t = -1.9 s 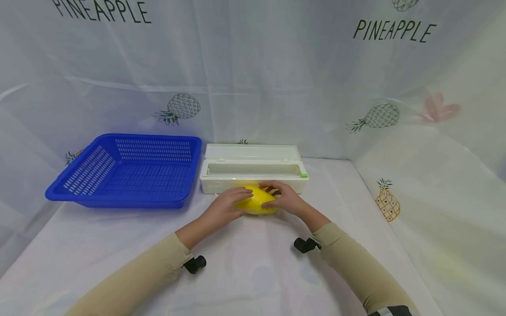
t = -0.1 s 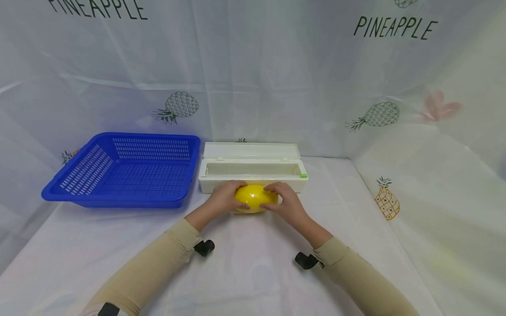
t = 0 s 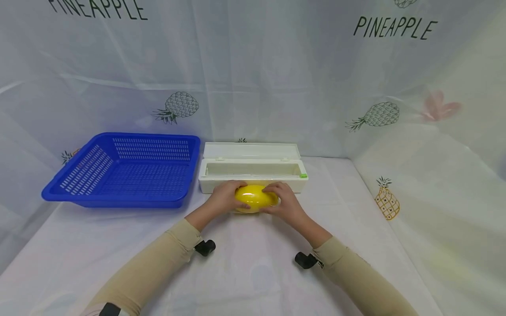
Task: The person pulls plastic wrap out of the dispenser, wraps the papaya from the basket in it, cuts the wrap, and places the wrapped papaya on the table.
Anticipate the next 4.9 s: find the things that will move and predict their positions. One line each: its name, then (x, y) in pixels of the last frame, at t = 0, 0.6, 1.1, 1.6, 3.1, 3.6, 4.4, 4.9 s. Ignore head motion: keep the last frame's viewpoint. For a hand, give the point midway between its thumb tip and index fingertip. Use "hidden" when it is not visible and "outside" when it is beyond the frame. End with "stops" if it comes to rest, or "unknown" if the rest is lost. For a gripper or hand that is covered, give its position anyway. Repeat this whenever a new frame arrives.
clear plastic wrap sheet: (255, 196) (255, 195) (254, 194) (254, 194) (252, 195) (253, 196) (280, 198) (280, 198)
left hand: (249, 197) (248, 199) (245, 197) (246, 195) (244, 192) (241, 185) (268, 173) (291, 172)
right hand: (262, 203) (263, 200) (263, 197) (264, 196) (258, 196) (259, 200) (289, 186) (306, 177)

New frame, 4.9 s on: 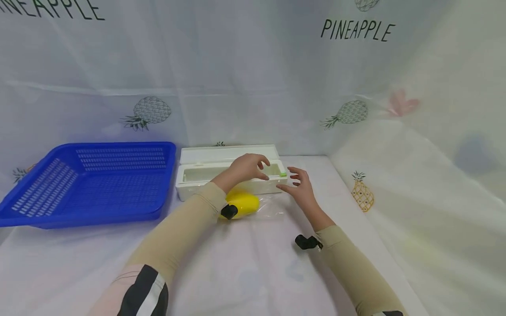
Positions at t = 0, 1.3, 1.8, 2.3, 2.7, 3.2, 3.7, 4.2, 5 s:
green slide cutter: (283, 175) (284, 175) (281, 175) (276, 175) (268, 176) (260, 177) (249, 178) (237, 179) (212, 181)
left hand: (270, 173) (287, 176) (283, 179) (277, 180) (269, 181) (261, 181) (249, 182) (237, 183) (212, 185)

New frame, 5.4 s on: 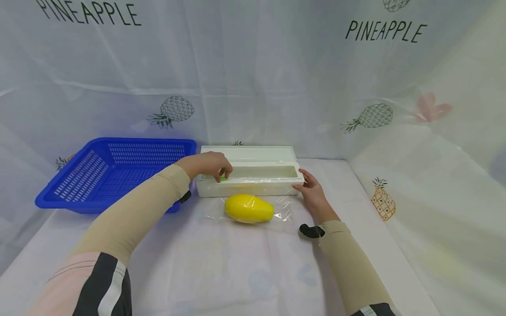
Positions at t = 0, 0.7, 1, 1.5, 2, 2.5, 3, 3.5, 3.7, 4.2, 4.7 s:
green slide cutter: (223, 179) (218, 179) (210, 179) (207, 180) (200, 180) stops
left hand: (222, 183) (217, 184) (209, 184) (204, 184) (197, 183) (212, 179) (241, 179) stops
right hand: (299, 178) (299, 178) (298, 178) (299, 178) (298, 178) (298, 178) (298, 177) (298, 177) (298, 177) (300, 163) (261, 176)

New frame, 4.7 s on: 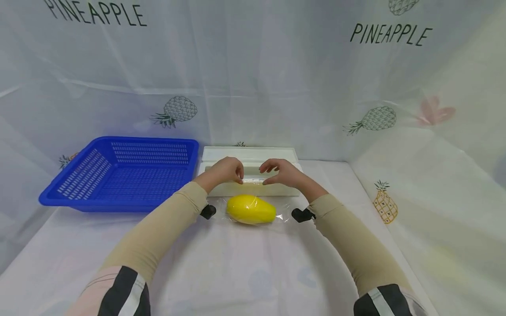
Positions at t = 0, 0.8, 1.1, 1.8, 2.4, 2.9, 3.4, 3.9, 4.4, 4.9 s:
yellow papaya: (251, 210) (251, 210) (251, 211) (250, 222) (251, 225) (251, 220) (252, 217) (253, 216) stops
clear plastic wrap sheet: (252, 205) (251, 204) (252, 205) (250, 212) (252, 219) (252, 215) (253, 213) stops
left hand: (242, 183) (241, 183) (241, 182) (244, 181) (252, 223) (251, 219) (254, 210) (253, 205) (250, 213) (252, 212)
right hand: (263, 177) (259, 180) (259, 180) (254, 190) (255, 188) (257, 187) (256, 194) (252, 200) stops

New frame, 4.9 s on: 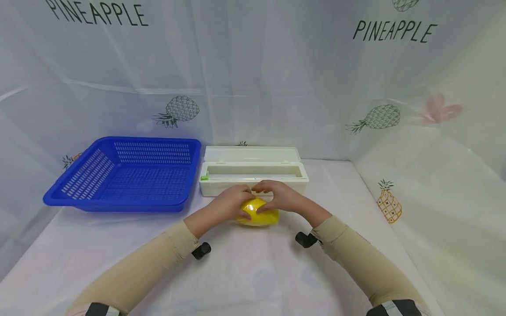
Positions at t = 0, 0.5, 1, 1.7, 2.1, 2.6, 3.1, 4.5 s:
clear plastic wrap sheet: (255, 209) (253, 207) (253, 206) (252, 208) (251, 210) (250, 215) (252, 221) (258, 223)
left hand: (254, 212) (247, 189) (244, 195) (241, 207) (240, 201) (246, 208) (259, 215) (264, 215)
right hand: (255, 201) (253, 202) (253, 201) (252, 206) (254, 212) (260, 214) (267, 209) (271, 232)

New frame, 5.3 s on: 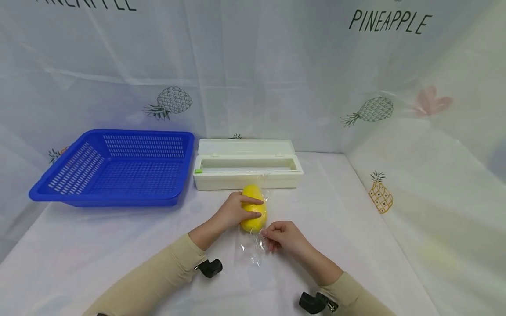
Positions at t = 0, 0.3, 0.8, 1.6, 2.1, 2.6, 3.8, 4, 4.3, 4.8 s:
left hand: (263, 211) (263, 209) (261, 209) (260, 207) (259, 205) (259, 205) (260, 204) (255, 201) (249, 222) (245, 254)
right hand: (264, 240) (265, 240) (268, 238) (268, 240) (270, 248) (265, 262) (268, 252) (268, 248) (268, 246) (268, 243)

